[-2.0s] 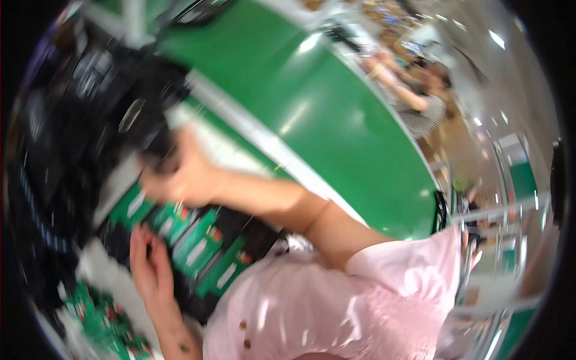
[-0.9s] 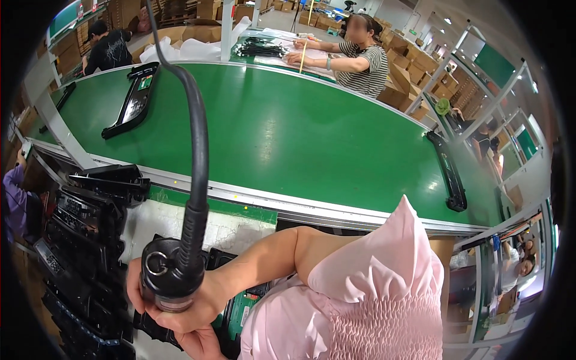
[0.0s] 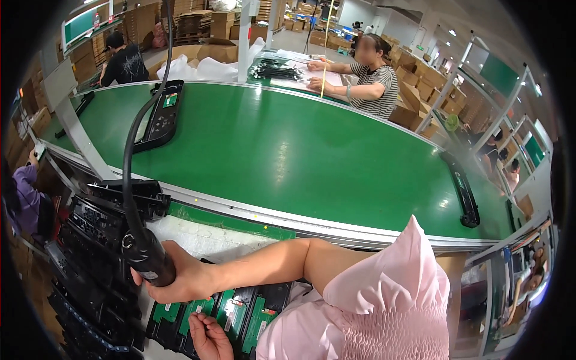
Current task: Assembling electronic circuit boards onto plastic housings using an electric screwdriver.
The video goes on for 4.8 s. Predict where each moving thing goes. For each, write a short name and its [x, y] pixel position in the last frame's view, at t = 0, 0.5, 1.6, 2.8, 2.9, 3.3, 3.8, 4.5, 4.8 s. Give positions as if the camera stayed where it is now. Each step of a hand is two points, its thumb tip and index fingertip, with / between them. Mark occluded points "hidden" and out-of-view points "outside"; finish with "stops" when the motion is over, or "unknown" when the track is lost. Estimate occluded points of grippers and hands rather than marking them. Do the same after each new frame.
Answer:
black corded electric screwdriver: [149, 257] [151, 262] [152, 273] [135, 328] [138, 326] [178, 325] [194, 319] [139, 301] [136, 303]
handful of small black screws: hidden hidden hidden [239, 324] [232, 330] hidden hidden [222, 331] hidden
left hand: [192, 321]/[198, 317] [189, 324]/[196, 321] [204, 308]/[209, 304] [218, 310]/[238, 303] [208, 320]/[228, 306] [194, 336]/[196, 323] [201, 334]/[205, 327] [206, 324]/[215, 313] [210, 328]/[215, 320]
right hand: [151, 293]/[144, 283] [152, 296]/[145, 287] [149, 284]/[139, 278] [135, 335]/[120, 328] [139, 325]/[117, 324] [185, 327]/[150, 314] [206, 330]/[181, 313] [143, 318]/[131, 309] [139, 323]/[128, 307]

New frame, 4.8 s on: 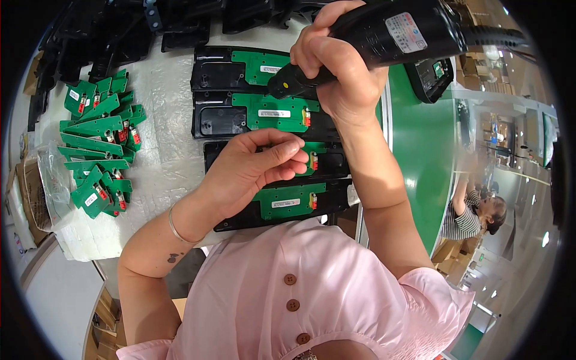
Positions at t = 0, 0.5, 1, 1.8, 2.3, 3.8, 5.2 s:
black corded electric screwdriver: [373, 40] [428, 67] [453, 176] [335, 36] [304, 17] [375, 60] [392, 108]
handful of small black screws: hidden hidden hidden [279, 167] [259, 145] hidden [285, 176]
left hand: [291, 144]/[301, 146] [268, 134]/[279, 130] [224, 125]/[242, 110] [289, 140]/[303, 148] [287, 139]/[298, 134] [300, 160]/[314, 167] [283, 147]/[308, 154]
right hand: [318, 34]/[329, 14] [361, 63]/[375, 34] [432, 196]/[446, 152] [299, 38]/[289, 3] [251, 39]/[247, 17] [332, 60]/[332, 31] [353, 95]/[367, 61]

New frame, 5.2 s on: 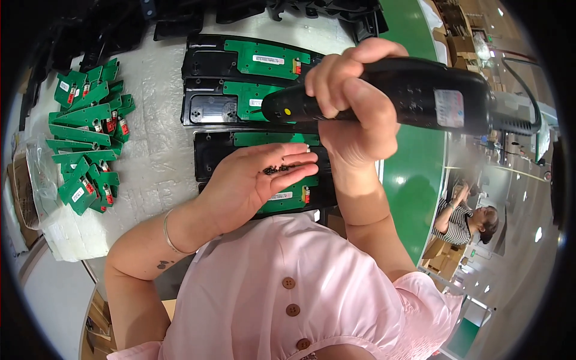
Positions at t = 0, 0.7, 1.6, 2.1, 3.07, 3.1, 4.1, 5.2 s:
black corded electric screwdriver: [392, 93] [363, 78] [422, 181] [397, 112] [370, 82] [381, 107] [418, 179] [425, 113]
handful of small black screws: [277, 168] [265, 165] [266, 165] [282, 178] hidden hidden hidden hidden
left hand: [276, 138]/[301, 146] [299, 158]/[309, 158] [267, 131]/[286, 144] [286, 149]/[307, 156] [224, 109]/[242, 107] [219, 107]/[239, 105] [237, 106]/[249, 123] [245, 111]/[262, 107]
right hand: [352, 80]/[366, 46] [284, 87]/[282, 55] [452, 217]/[479, 193] [363, 104]/[368, 61] [325, 93]/[335, 81] [341, 104]/[350, 89] [398, 195]/[408, 160] [378, 117]/[398, 94]

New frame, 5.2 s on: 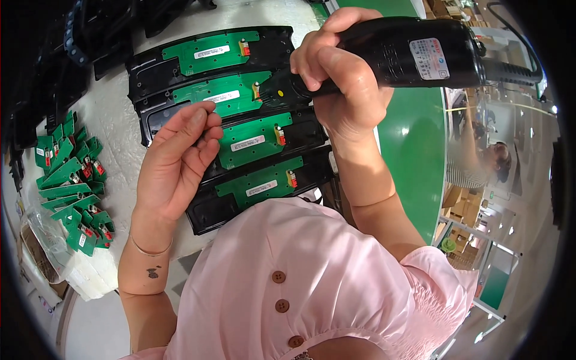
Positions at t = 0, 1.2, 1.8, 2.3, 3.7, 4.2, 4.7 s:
black corded electric screwdriver: [387, 56] [438, 164] [422, 155] [387, 112] [466, 188] [439, 186] [442, 140]
handful of small black screws: hidden hidden [278, 182] hidden hidden [275, 170] hidden
left hand: [191, 117]/[209, 105] [247, 138]/[259, 131] [274, 155]/[297, 151] [277, 180]/[295, 176] [286, 153]/[296, 151] [264, 140]/[289, 143] [237, 147]/[241, 157]
right hand: [326, 78]/[340, 42] [436, 179]/[486, 143] [405, 159]/[424, 112] [333, 113]/[334, 82] [451, 216]/[472, 192] [413, 188]/[422, 160] [396, 132]/[407, 114]

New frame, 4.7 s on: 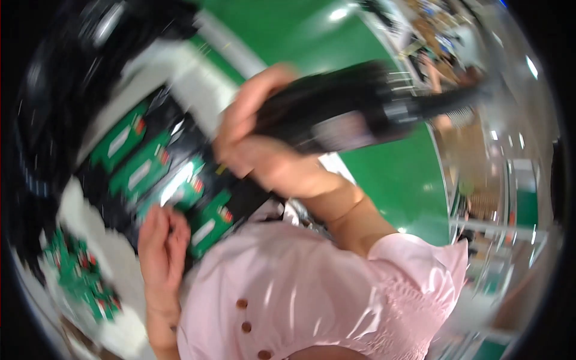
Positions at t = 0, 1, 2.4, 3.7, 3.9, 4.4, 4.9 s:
black corded electric screwdriver: [320, 112] [229, 114] [162, 131] [210, 214] [173, 227] [134, 163] [137, 145]
left hand: [159, 211]/[167, 216] [163, 182]/[171, 170] [173, 212]/[189, 194] [168, 216]/[177, 211] [177, 216]/[197, 203] [175, 236]/[188, 237] [169, 233]/[177, 228]
right hand: [238, 146]/[241, 117] [194, 145]/[180, 118] [153, 153]/[122, 134] [273, 261]/[226, 209] [202, 245]/[151, 210] [133, 177]/[98, 153] [120, 197]/[104, 180]

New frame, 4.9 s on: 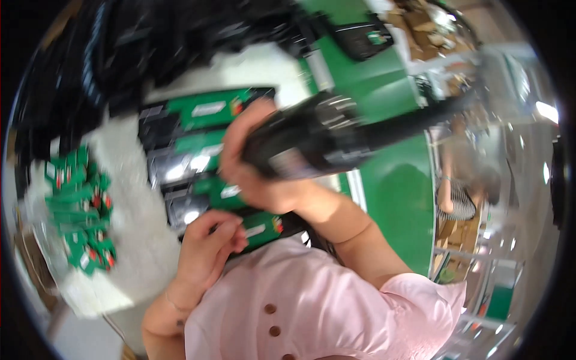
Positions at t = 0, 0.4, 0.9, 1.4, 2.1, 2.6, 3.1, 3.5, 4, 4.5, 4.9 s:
black corded electric screwdriver: [297, 139] [412, 220] [412, 223] [408, 230] [381, 173] [349, 165] [347, 159] [330, 139] [268, 184] [234, 179] [194, 198]
left hand: [228, 223]/[236, 221] [213, 204]/[220, 200] [212, 205]/[221, 192] [205, 207]/[238, 198] [210, 202]/[221, 203] [208, 203]/[213, 210] [197, 201]/[202, 203] [207, 204]/[218, 223] [261, 224]/[271, 228] [245, 209]/[256, 211] [237, 200]/[249, 203]
right hand: [237, 170]/[238, 146] [359, 253]/[367, 218] [364, 255]/[380, 228] [379, 274]/[389, 232] [359, 209]/[349, 166] [313, 200]/[314, 161] [310, 200]/[310, 161] [282, 181]/[280, 141] [290, 184]/[251, 131] [237, 174]/[197, 138] [194, 198]/[158, 172]

